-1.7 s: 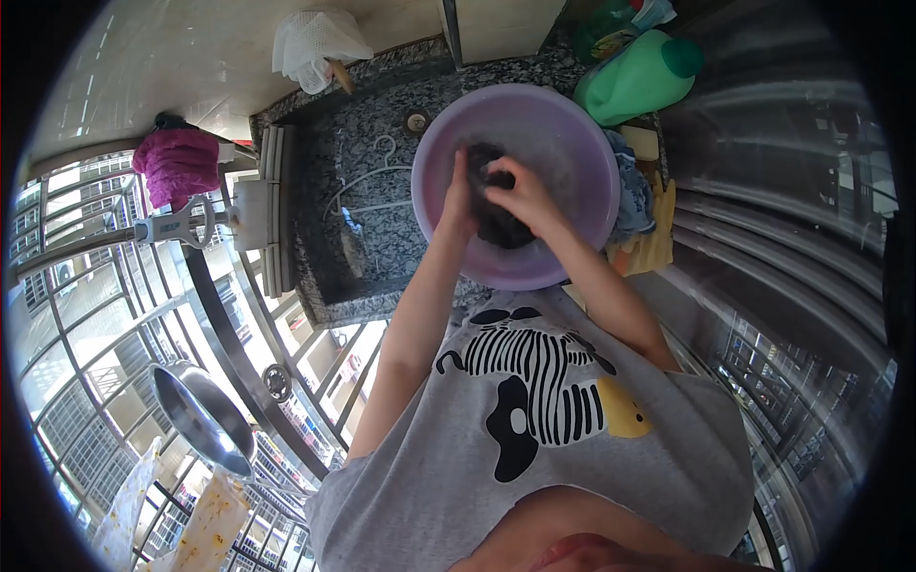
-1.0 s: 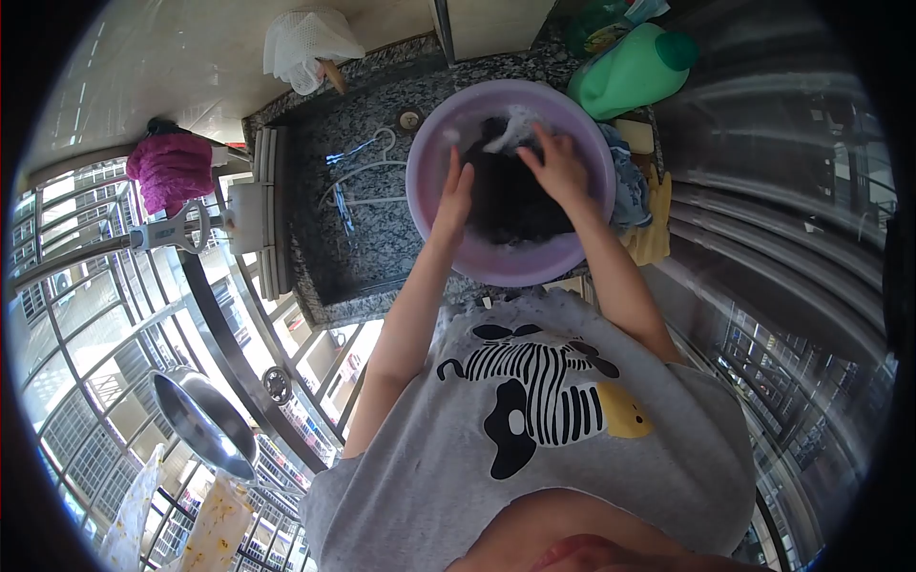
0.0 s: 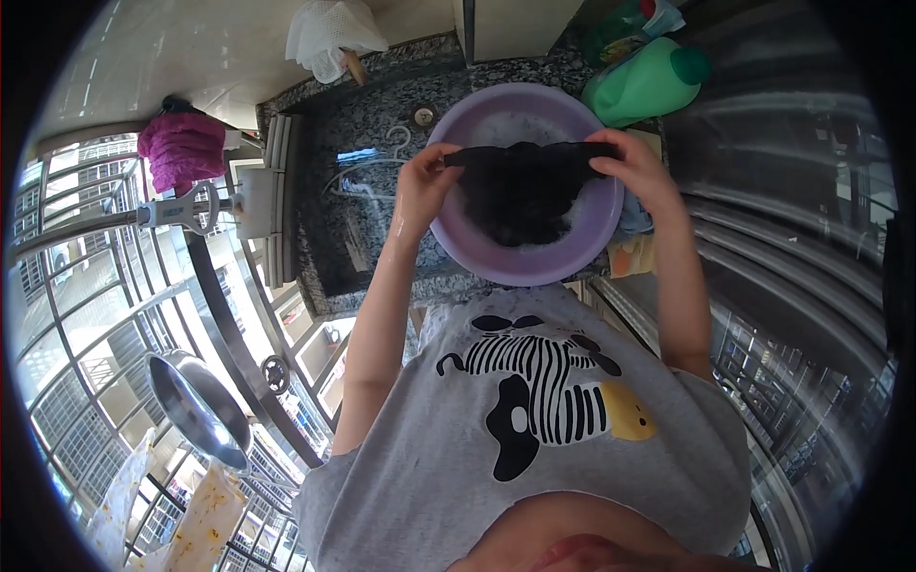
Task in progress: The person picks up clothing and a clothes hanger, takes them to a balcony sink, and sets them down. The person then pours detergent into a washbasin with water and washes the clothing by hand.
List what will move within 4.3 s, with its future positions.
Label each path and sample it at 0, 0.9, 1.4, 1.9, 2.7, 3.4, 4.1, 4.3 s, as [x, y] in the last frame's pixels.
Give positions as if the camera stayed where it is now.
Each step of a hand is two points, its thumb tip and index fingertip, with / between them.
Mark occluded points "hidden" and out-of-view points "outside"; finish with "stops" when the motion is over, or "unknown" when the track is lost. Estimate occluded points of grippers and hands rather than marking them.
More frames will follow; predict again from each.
black garment: [524, 186] [516, 200] [517, 217] [518, 182] [522, 194] [496, 199] [501, 202] [488, 197]
left hand: [460, 167]/[462, 155] [498, 217]/[498, 211] [491, 145]/[514, 148] [529, 187]/[522, 171] [483, 172]/[494, 161] [515, 172]/[524, 179] [507, 171]/[522, 176] [512, 177]/[526, 183]
right hand: [592, 163]/[583, 145] [527, 163]/[519, 140] [476, 186]/[486, 185] [559, 163]/[560, 147] [603, 142]/[590, 143] [498, 169]/[509, 172] [507, 157]/[517, 149] [503, 178]/[512, 183]

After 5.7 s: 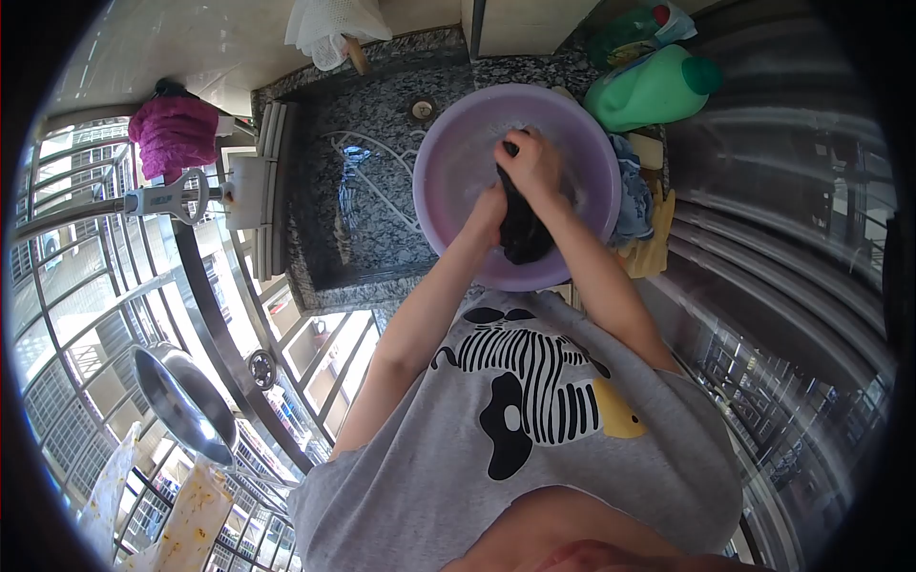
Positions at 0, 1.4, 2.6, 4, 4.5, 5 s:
black garment: [521, 214] [528, 204] [527, 181] [525, 195] [527, 192] [524, 205]
left hand: [505, 171]/[523, 179] [523, 204]/[505, 166] [514, 164]/[500, 154] [525, 208]/[507, 167] [519, 210]/[508, 182] [518, 201]/[506, 186]
right hand: [502, 148]/[510, 144] [499, 151]/[509, 140] [544, 198]/[568, 168] [521, 193]/[535, 182] [515, 144]/[524, 129] [501, 177]/[515, 169]

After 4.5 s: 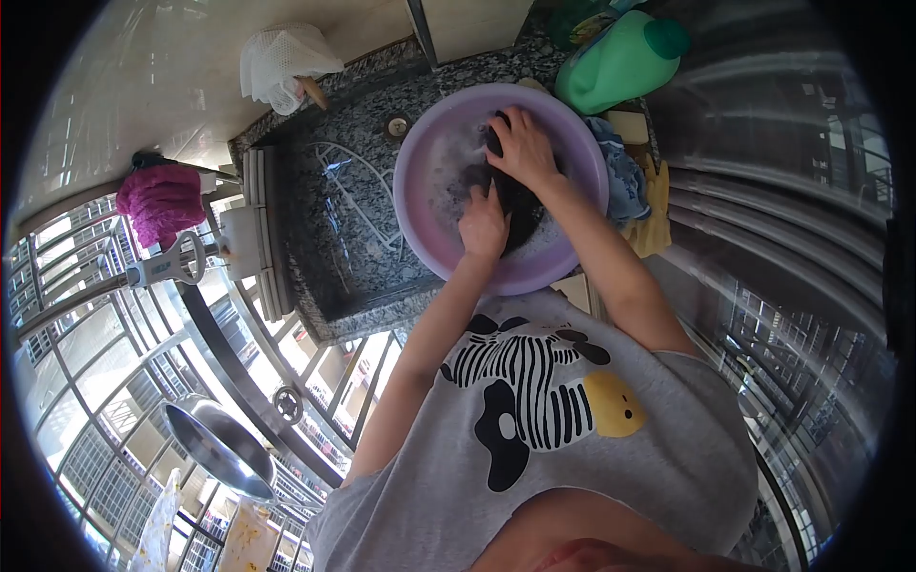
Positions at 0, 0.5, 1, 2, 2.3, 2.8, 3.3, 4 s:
black garment: [512, 193] [512, 207] [488, 192] [505, 210] [490, 222] [503, 207] [469, 192] [512, 200]
left hand: [509, 212]/[492, 186] [506, 203]/[491, 190] [473, 214]/[480, 215] [467, 221]/[457, 206] [466, 164]/[472, 168] [474, 180]/[479, 171] [480, 200]/[481, 173] [492, 197]/[494, 161]
right hand: [490, 147]/[496, 131] [483, 183]/[496, 173] [508, 165]/[515, 155] [509, 144]/[517, 129] [488, 198]/[500, 169] [518, 153]/[535, 148] [448, 224]/[455, 206] [536, 159]/[537, 142]

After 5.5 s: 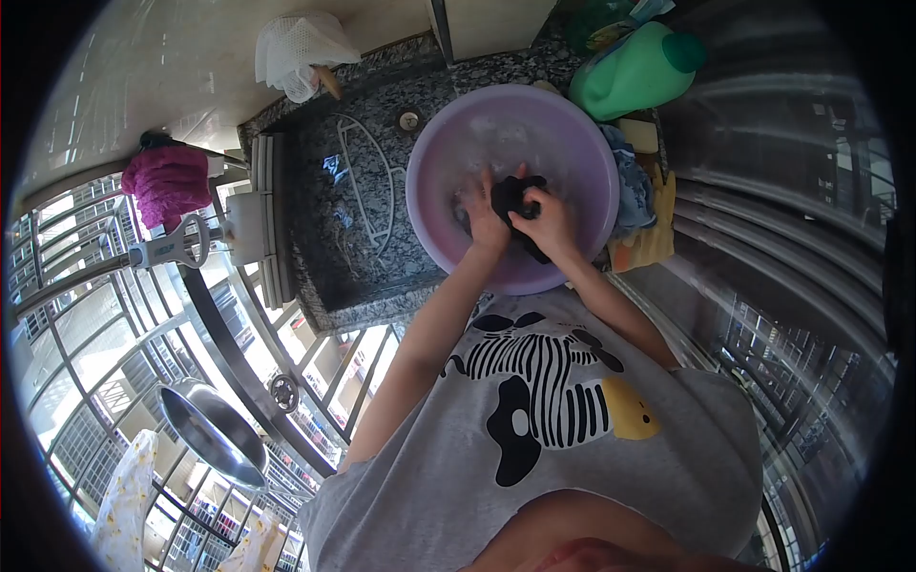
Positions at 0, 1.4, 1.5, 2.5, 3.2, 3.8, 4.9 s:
black garment: [514, 204] [543, 202] [535, 209] [533, 204] [528, 212] [540, 211] [511, 185]
left hand: [513, 204]/[502, 167] [495, 160]/[525, 173] [511, 154]/[534, 163] [519, 211]/[507, 190] [515, 209]/[502, 172] [524, 196]/[509, 162] [508, 200]/[491, 189]
right hand: [510, 215]/[523, 198] [564, 226]/[560, 199] [548, 258]/[546, 235] [475, 155]/[481, 141] [487, 140]/[497, 136] [496, 164]/[505, 160] [532, 149]/[552, 130]

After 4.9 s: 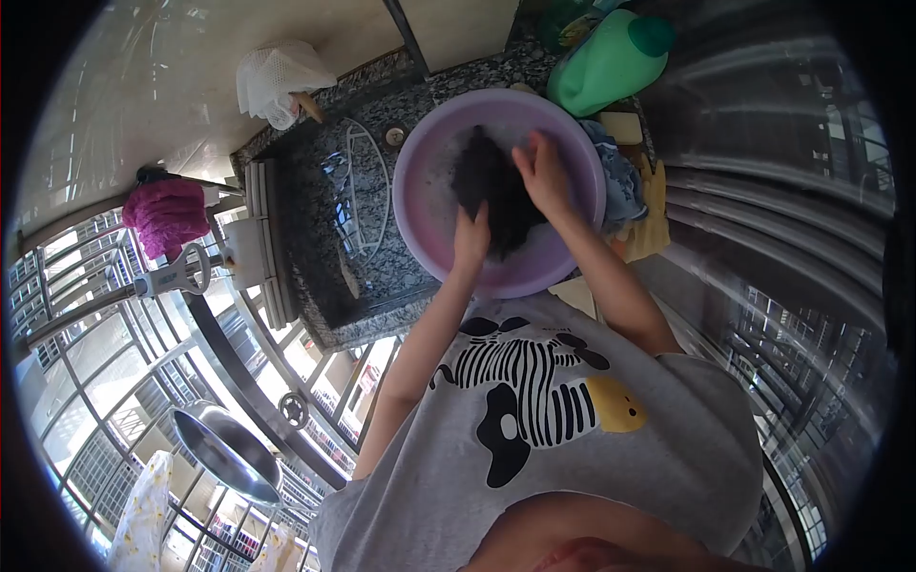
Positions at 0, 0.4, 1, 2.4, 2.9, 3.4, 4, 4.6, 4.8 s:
black garment: [497, 190] [502, 207] [519, 199] [529, 207] [500, 195] [504, 194] [509, 187] [514, 204] [511, 201]
left hand: [494, 205]/[478, 196] [503, 264]/[478, 213] [512, 201]/[489, 179] [501, 213]/[478, 175] [485, 217]/[470, 218] [509, 225]/[501, 190] [524, 211]/[487, 177] [516, 216]/[492, 197] [519, 233]/[486, 190]
right hand: [514, 152]/[532, 132] [510, 160]/[511, 127] [485, 156]/[493, 142] [478, 187]/[488, 179] [523, 193]/[535, 167] [512, 171]/[519, 142] [495, 147]/[503, 136] [486, 170]/[499, 159] [484, 150]/[485, 128]

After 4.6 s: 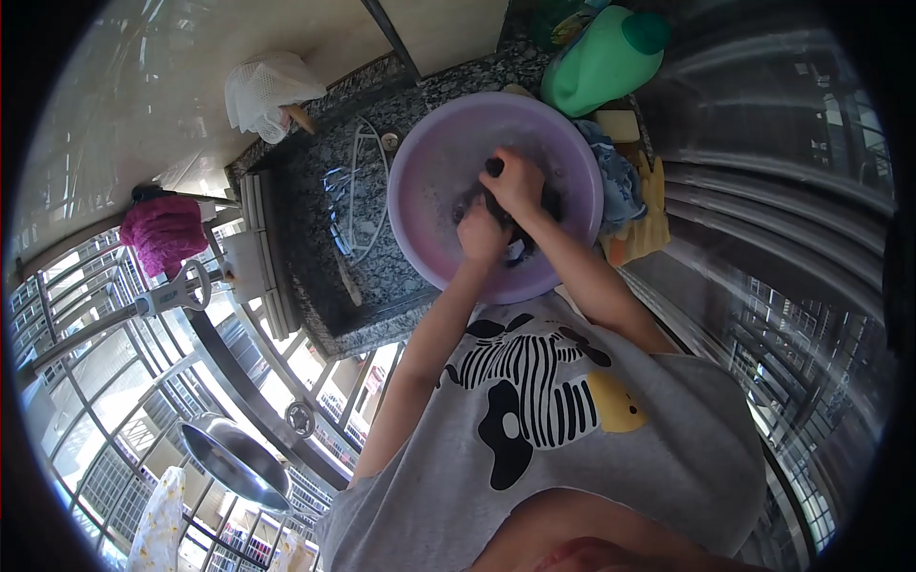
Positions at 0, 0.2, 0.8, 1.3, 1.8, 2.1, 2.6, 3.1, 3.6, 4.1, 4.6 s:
black garment: [511, 207] [508, 205] [513, 206] [502, 214] [497, 201] [493, 218] [494, 202] [508, 218] [509, 216] [511, 214] [493, 205]
left hand: [513, 219]/[489, 201] [517, 237]/[483, 195] [506, 220]/[480, 190] [504, 230]/[488, 196] [498, 210]/[478, 216] [481, 234]/[457, 214] [489, 241]/[452, 207] [504, 212]/[495, 207] [504, 236]/[470, 181] [498, 224]/[477, 187] [436, 189]/[426, 174]
right hand: [482, 175]/[495, 163] [479, 154]/[479, 133] [469, 166]/[482, 157] [487, 225]/[504, 211] [474, 139]/[483, 126] [502, 196]/[501, 189] [495, 142]/[492, 136] [484, 226]/[494, 211] [496, 192]/[508, 170] [469, 172]/[474, 156] [531, 179]/[526, 155]

